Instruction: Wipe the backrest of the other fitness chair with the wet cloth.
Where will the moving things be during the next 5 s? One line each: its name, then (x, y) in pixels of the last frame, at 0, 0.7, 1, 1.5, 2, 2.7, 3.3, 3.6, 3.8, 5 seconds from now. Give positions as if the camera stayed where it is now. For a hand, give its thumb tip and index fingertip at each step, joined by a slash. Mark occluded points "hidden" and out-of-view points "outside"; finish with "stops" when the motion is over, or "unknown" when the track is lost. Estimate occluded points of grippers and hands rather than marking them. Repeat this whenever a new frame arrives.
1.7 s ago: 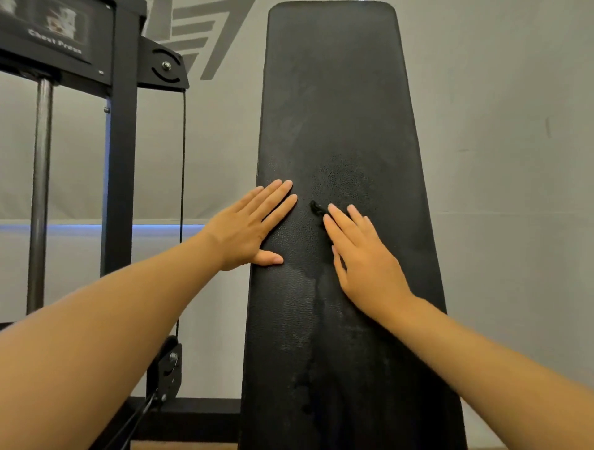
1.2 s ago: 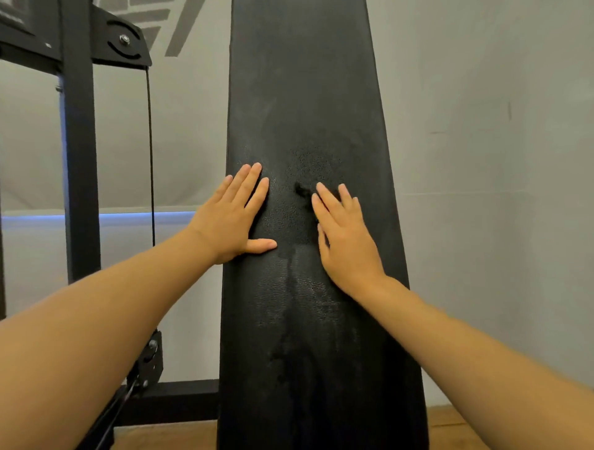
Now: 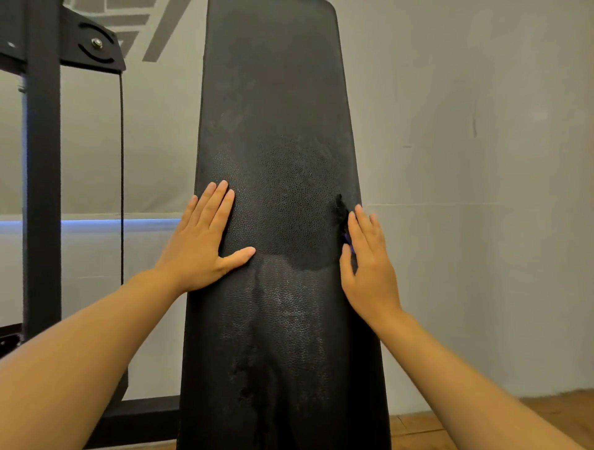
dark gray cloth: (348, 232) (329, 233) (320, 229) (324, 233) (298, 238) (289, 232) (278, 234) (279, 242) (288, 249) (276, 227)
left hand: (256, 247)/(233, 192) (242, 233)/(230, 192) (242, 233)/(229, 192) (239, 232)/(229, 193) (239, 233)/(231, 195) (216, 231)/(227, 193) (232, 231)/(230, 193) (266, 253)/(258, 210) (283, 266)/(283, 231) (275, 243)/(289, 221)
right hand: (345, 246)/(352, 215) (330, 246)/(328, 217) (312, 238)/(315, 211) (325, 248)/(325, 218) (306, 255)/(299, 223) (295, 249)/(290, 219) (270, 259)/(278, 210) (274, 265)/(277, 214) (276, 275)/(285, 211) (322, 294)/(328, 248)

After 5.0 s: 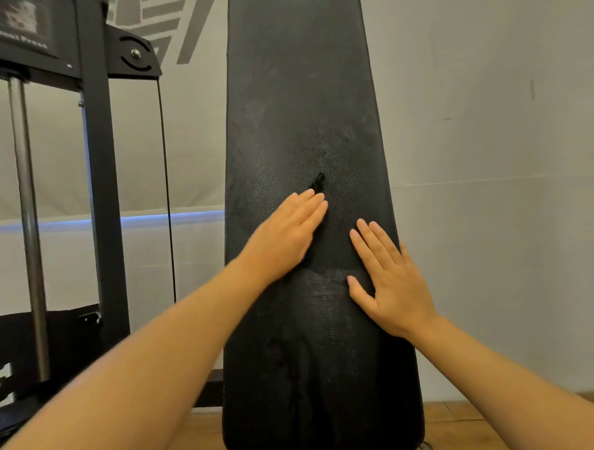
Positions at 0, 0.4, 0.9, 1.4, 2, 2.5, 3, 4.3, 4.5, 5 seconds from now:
dark gray cloth: (302, 212) (271, 211) (240, 215) (233, 215) (239, 231) (242, 247) (253, 238) (256, 255) (270, 256) (291, 268)
left hand: (302, 227)/(314, 205) (290, 216)/(276, 192) (250, 219)/(245, 200) (244, 222)/(238, 197) (250, 242)/(242, 216) (253, 256)/(247, 232) (263, 244)/(257, 223) (263, 267)/(265, 242) (285, 267)/(287, 244) (294, 284)/(310, 262)

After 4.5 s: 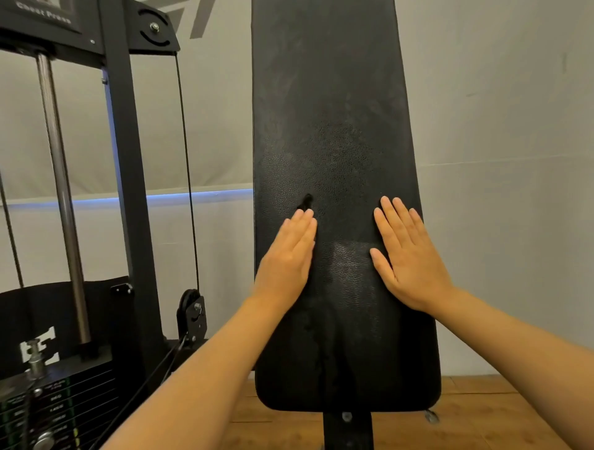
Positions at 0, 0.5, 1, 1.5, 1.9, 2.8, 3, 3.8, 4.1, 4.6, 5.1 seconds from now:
dark gray cloth: (296, 230) (317, 241) (356, 253) (354, 255) (344, 261) (321, 268) (335, 266) (372, 257) (345, 253) (376, 253) (403, 255)
left hand: (311, 240)/(312, 219) (320, 256)/(334, 236) (364, 268)/(376, 248) (348, 272)/(358, 232) (332, 262)/(320, 241) (291, 259)/(293, 226) stops
right hand: (371, 245)/(377, 207) (374, 248)/(375, 211) (394, 248)/(379, 216) (383, 263)/(364, 221) (374, 274)/(352, 237) (336, 277)/(312, 261) (357, 270)/(336, 256) (378, 263)/(364, 251) (344, 263)/(330, 246) (373, 263)/(362, 241) (403, 264)/(392, 240)

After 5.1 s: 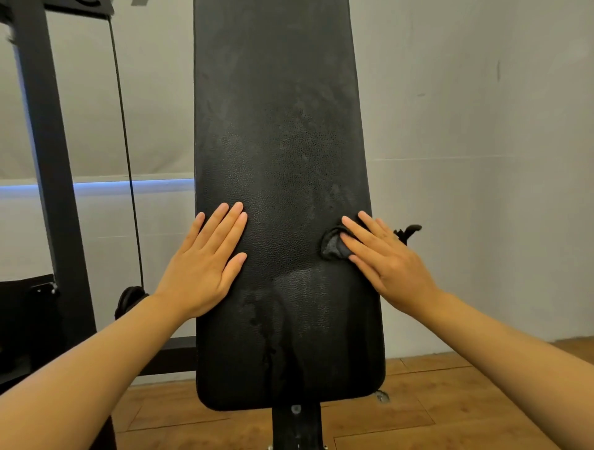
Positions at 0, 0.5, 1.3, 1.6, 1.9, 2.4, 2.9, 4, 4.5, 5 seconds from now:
dark gray cloth: (353, 243) (359, 276) (331, 262) (324, 263) (318, 269) (336, 276) (278, 287) (220, 308) (261, 317) (246, 323)
left hand: (242, 251)/(243, 214) (244, 251)/(243, 213) (243, 251)/(243, 214) (240, 252)/(243, 214) (240, 252)/(242, 214) (224, 250)/(240, 216) (216, 246)/(237, 216) (215, 243)/(231, 211) (223, 250)/(230, 213) (224, 250)/(229, 212)
right hand: (352, 252)/(343, 228) (360, 287)/(349, 264) (330, 270)/(318, 247) (325, 271)/(309, 251) (317, 277)/(304, 256) (341, 286)/(323, 266) (287, 296)/(266, 275) (230, 314)/(209, 296) (278, 326)/(252, 306) (262, 328)/(239, 312)

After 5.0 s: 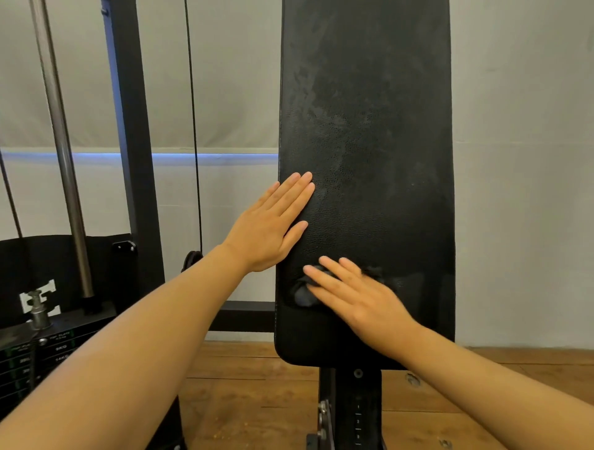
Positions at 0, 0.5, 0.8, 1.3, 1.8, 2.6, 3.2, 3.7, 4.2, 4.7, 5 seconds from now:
dark gray cloth: (319, 289) (329, 280) (404, 280) (352, 279) (423, 325) (394, 310) (432, 322) (336, 308) (352, 312) (334, 322) (307, 322)
left hand: (303, 220)/(308, 183) (312, 221)/(308, 183) (312, 225)/(303, 182) (332, 230)/(306, 183) (331, 232)/(305, 183) (330, 231)/(305, 183) (321, 230)/(304, 183) (315, 230)/(306, 183) stops
right hand: (335, 295)/(313, 279) (333, 289)/(317, 269) (415, 289)/(391, 270) (353, 289)/(338, 272) (418, 337)/(405, 313) (398, 316)/(380, 296) (439, 335)/(416, 310) (350, 323)/(323, 302) (361, 324)/(338, 302) (354, 339)/(322, 316) (318, 330)/(297, 315)

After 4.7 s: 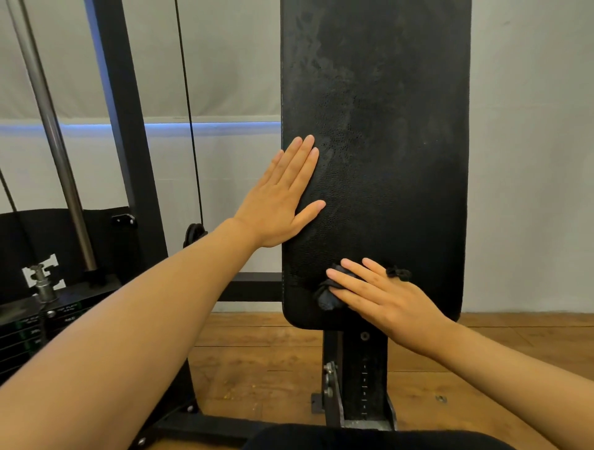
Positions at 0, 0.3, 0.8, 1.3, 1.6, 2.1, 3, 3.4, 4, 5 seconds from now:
dark gray cloth: (343, 288) (316, 288) (296, 311) (333, 322) (332, 322) (376, 317) (428, 312) (370, 289) (408, 220) (367, 309)
left hand: (321, 197)/(314, 146) (322, 198)/(314, 149) (322, 198)/(314, 148) (321, 198)/(312, 149) (323, 198)/(311, 149) (322, 198)/(312, 149) (335, 197)/(310, 149) (335, 195)/(308, 149) (334, 206)/(308, 151) (301, 257)/(294, 213)
right hand: (363, 304)/(331, 281) (327, 295)/(305, 281) (318, 322)/(285, 306) (357, 336)/(321, 320) (353, 334)/(321, 315) (405, 331)/(367, 304) (449, 329)/(417, 295) (385, 302)/(361, 276) (418, 226)/(401, 207) (382, 332)/(350, 311)

